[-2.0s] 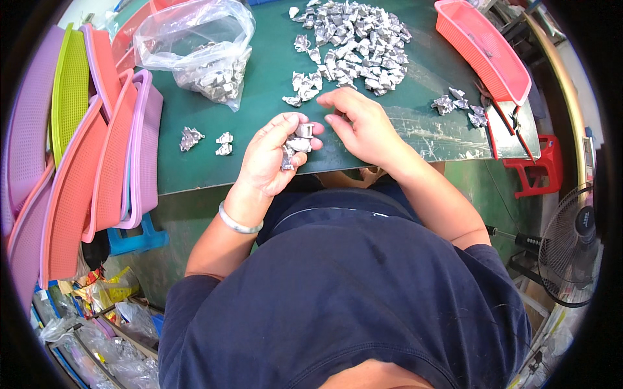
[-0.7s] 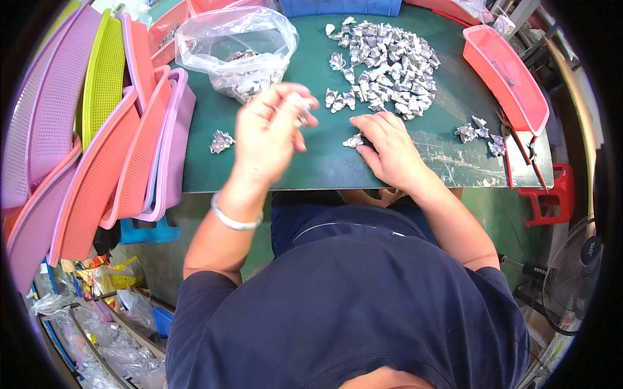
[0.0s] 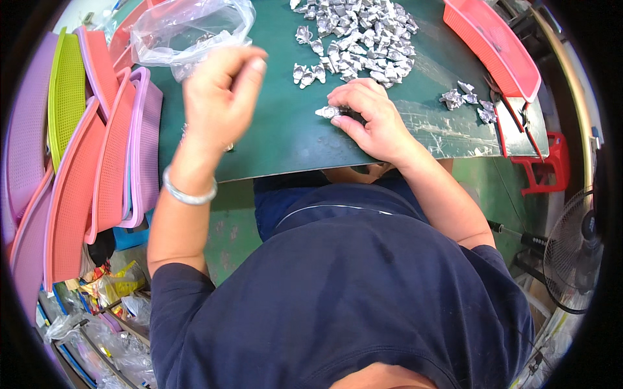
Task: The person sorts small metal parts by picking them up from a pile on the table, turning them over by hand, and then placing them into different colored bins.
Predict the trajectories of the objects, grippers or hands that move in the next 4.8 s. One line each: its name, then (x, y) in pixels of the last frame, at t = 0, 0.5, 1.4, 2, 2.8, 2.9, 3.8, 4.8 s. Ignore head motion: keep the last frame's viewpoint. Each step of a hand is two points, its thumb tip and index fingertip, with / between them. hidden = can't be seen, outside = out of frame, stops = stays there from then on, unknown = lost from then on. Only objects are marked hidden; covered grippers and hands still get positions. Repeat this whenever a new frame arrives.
small silver metal part: (328, 112) (333, 108) (335, 106) (337, 105) (341, 108) (341, 109) (304, 122) hidden
left hand: (257, 60)/(259, 54) (317, 103)/(322, 117) (321, 103)/(323, 119) (322, 105)/(328, 118) (329, 115)/(334, 114) (329, 114)/(335, 112) (304, 105)/(313, 101) (321, 109)/(326, 112)
right hand: (338, 119)/(337, 105) (342, 116)/(339, 98) (348, 111)/(341, 94) (351, 111)/(342, 94) (345, 117)/(346, 85) (345, 117)/(346, 82) (345, 113)/(342, 80) (352, 111)/(345, 78)

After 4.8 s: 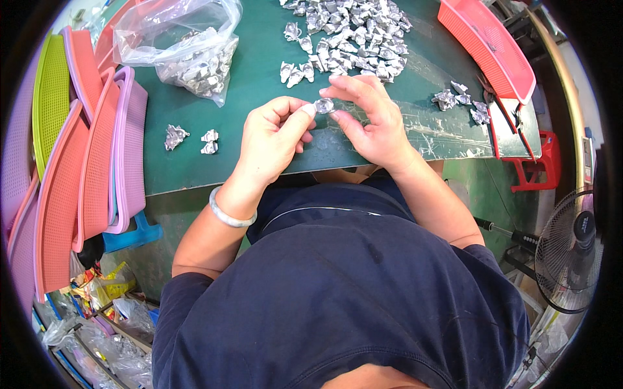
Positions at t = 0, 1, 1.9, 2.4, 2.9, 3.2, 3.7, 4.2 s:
left hand: (309, 109)/(315, 112) (313, 110)/(320, 122) (317, 114)/(321, 110) (312, 108)/(320, 123) unknown
right hand: (341, 111)/(335, 77) (343, 107)/(337, 73) (336, 117)/(343, 72) (339, 109)/(336, 97) (339, 108)/(336, 100) (343, 106)/(333, 96) (338, 111)/(336, 99) (322, 85)/(301, 66)

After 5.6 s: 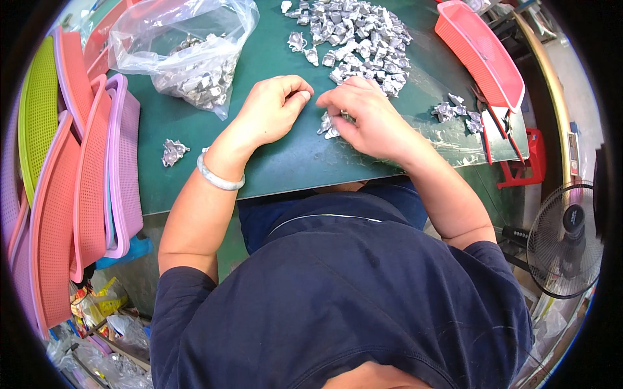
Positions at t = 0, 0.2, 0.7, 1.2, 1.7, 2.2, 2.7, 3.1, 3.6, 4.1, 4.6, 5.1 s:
small silver metal part: (326, 124) (323, 124) (325, 92) (322, 88) (318, 90) (322, 88) (324, 82) (321, 90) (291, 96) (292, 118) stops
small silver metal part: (333, 133) (336, 129) (336, 129) (336, 129) (336, 129) (336, 129) (336, 129) (336, 129) (336, 129) (334, 109) (331, 101) (331, 101)
left hand: (304, 94)/(306, 94) (305, 94)/(306, 95) (305, 87)/(313, 97) (301, 81)/(314, 99) (301, 85)/(307, 101) (303, 89)/(311, 102) (312, 91)/(317, 99) (312, 93)/(322, 94) (290, 68)/(307, 82) (311, 96)/(316, 107) (311, 94)/(317, 108) (313, 100)/(317, 107)
right hand: (339, 120)/(324, 108) (339, 119)/(320, 103) (335, 102)/(326, 71) (336, 97)/(326, 63) (334, 96)/(326, 59) (342, 93)/(329, 59) (338, 94)/(337, 53) (327, 100)/(329, 54) (343, 111)/(332, 78) (347, 117)/(332, 79) (346, 108)/(333, 70) (344, 106)/(333, 69)

